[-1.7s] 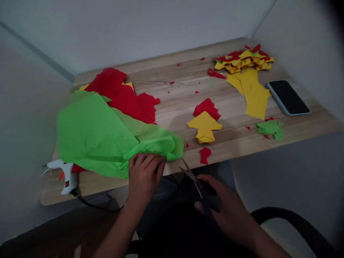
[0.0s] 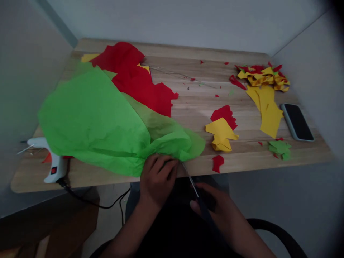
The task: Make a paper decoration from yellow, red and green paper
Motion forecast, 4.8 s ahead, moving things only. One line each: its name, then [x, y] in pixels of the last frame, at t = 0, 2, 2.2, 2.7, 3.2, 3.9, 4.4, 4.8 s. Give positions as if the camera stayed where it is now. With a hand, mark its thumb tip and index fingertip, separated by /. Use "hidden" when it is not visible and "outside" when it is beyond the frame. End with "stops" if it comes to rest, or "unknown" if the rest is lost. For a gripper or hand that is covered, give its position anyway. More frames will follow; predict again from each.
scissors with dark blue handles: [197, 195] [216, 194] [216, 186] [214, 181] [220, 185] [203, 169] [198, 168] [201, 169]
large green tissue paper sheet: [110, 125] [116, 126] [114, 128] [110, 128] [106, 126] [117, 127] [114, 129] [115, 129]
left hand: [175, 164]/[178, 163] [180, 167]/[181, 161] [183, 163]/[182, 161] [177, 166]/[182, 168] [178, 166]/[180, 168] [176, 151]/[173, 153] [175, 149]/[171, 151] [171, 147]/[168, 151]
right hand: [191, 204]/[188, 191] [211, 202]/[203, 188] [212, 196]/[208, 189] [209, 193]/[210, 191] [216, 196]/[207, 184] [214, 184]/[204, 160] [209, 177]/[198, 159] [212, 183]/[202, 164]

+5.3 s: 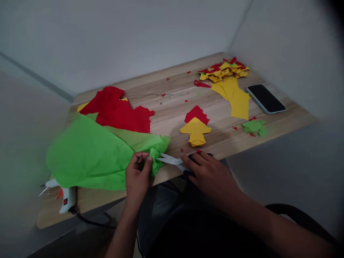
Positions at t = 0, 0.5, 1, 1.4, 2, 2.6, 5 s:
scissors with dark blue handles: [182, 163] [186, 161] [173, 150] [168, 146] [165, 165] hidden [172, 191]
large green tissue paper sheet: [99, 156] [101, 152] [89, 152] [87, 147] [91, 147] [112, 156] [111, 157]
left hand: [152, 157]/[147, 156] [137, 150]/[134, 146] [124, 139]/[125, 136] [114, 138]/[111, 134] [128, 141]/[124, 137] [100, 143]/[101, 143] [40, 176]/[58, 163]
right hand: [191, 173]/[181, 157] [191, 176]/[187, 158] [182, 165]/[176, 144] [176, 151]/[168, 140] [171, 183]/[164, 159] unknown

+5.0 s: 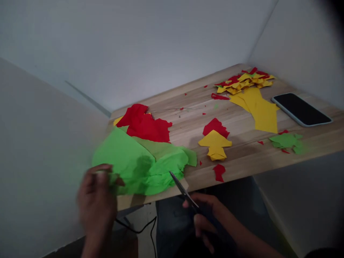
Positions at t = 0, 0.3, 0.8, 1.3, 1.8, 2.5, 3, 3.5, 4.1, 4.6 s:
scissors with dark blue handles: [192, 204] [200, 194] [185, 166] [168, 150] [174, 154] stops
large green tissue paper sheet: [137, 163] [132, 157] [116, 147] [109, 153] [113, 158] stops
green tissue paper strip: hidden hidden hidden [127, 152] [160, 206] hidden hidden hidden hidden outside
left hand: [100, 175]/[107, 166] [157, 173]/[157, 168] [141, 132]/[138, 129] [126, 158]/[125, 142] [139, 207]/[139, 186] outside unknown
right hand: [192, 220]/[184, 209] [193, 211]/[191, 200] [192, 178]/[187, 163] [171, 151]/[168, 149] [194, 211]/[185, 186] unknown

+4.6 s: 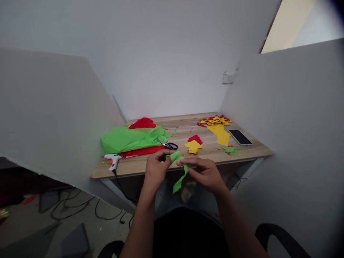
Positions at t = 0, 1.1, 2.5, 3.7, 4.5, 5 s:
green tissue paper strip: [180, 168] [177, 163] [179, 166] [183, 164] [179, 164] [188, 159]
left hand: [174, 157]/[174, 153] [178, 159]/[174, 161] [181, 163]/[181, 163] [178, 166]/[178, 158] [180, 164]/[178, 165] [170, 156]/[172, 153]
right hand: [185, 169]/[179, 163] [185, 163]/[179, 155] [180, 162]/[178, 160] [187, 159]/[188, 165] [190, 162]/[186, 157] [193, 155]/[194, 160]

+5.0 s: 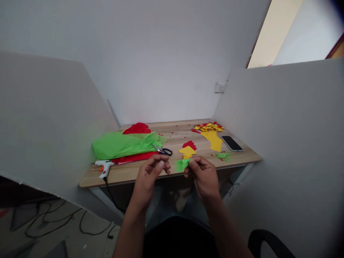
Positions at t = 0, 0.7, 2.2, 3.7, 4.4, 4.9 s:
green tissue paper strip: [182, 165] [175, 160] [190, 145] [188, 146] [186, 142] [184, 142]
left hand: [164, 163]/[167, 160] [178, 165]/[175, 169] [184, 151]/[186, 152] [184, 152]/[188, 150] [183, 144]/[182, 141] [184, 145]/[183, 140]
right hand: [188, 161]/[188, 166] [179, 165]/[179, 169] [191, 143]/[191, 144] [190, 144]/[190, 144] [187, 142]/[186, 140] [187, 141]/[186, 141]

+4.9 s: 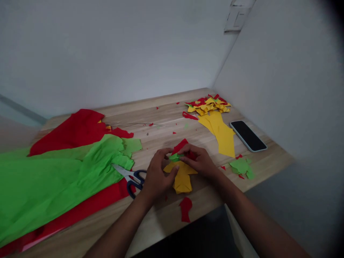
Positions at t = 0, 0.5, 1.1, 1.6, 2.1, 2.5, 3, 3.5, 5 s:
green tissue paper strip: [174, 158] [174, 159] [174, 153] [163, 153] [147, 172] [137, 186] [133, 196] [146, 196] [159, 203]
left hand: [175, 166]/[172, 152] [169, 158]/[169, 157] [159, 151]/[156, 147] [160, 151]/[155, 141] [117, 155]/[105, 139] [129, 178]/[122, 158] [99, 173]/[89, 159] [138, 195]/[136, 178] [115, 196]/[109, 195]
right hand: [180, 159]/[178, 156] [181, 161]/[177, 160] [190, 153]/[190, 158] [184, 152]/[181, 138] [168, 186]/[173, 191] [154, 197]/[151, 151] [159, 225]/[164, 223] [146, 219]/[148, 213] [197, 202]/[202, 206]

